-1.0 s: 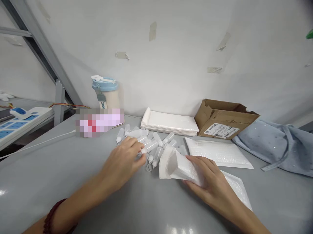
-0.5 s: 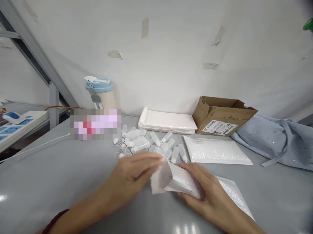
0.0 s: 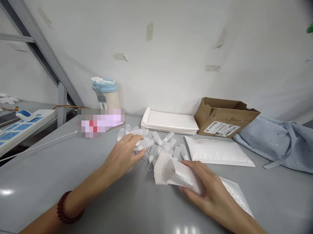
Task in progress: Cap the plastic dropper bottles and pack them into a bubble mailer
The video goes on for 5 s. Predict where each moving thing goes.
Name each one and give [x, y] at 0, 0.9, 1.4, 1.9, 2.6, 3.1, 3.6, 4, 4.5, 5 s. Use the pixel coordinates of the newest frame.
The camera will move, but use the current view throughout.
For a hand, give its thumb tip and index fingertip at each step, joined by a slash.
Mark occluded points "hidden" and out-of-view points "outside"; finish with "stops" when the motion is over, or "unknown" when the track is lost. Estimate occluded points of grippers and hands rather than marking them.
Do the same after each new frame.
white bubble mailer: [203, 184] [201, 198] [199, 198] [199, 201] [199, 203] [204, 202] [209, 200] [224, 208] [222, 148] [221, 148]
left hand: [143, 148]/[144, 141] [162, 176]/[169, 177] [162, 181]/[164, 188] [172, 177]/[170, 199] [185, 219]/[172, 226] [156, 187]/[146, 197] [160, 193]/[168, 199] [168, 189]/[173, 195] [204, 146]/[199, 157] [175, 126]/[173, 123]
right hand: [184, 185]/[180, 164] [181, 182]/[174, 169] [187, 168]/[188, 178] [186, 168]/[187, 179] [184, 173]/[183, 182] [170, 204]/[166, 201] [177, 213]/[163, 194] [202, 216]/[180, 200] [224, 145]/[229, 138] [214, 150]/[216, 146]

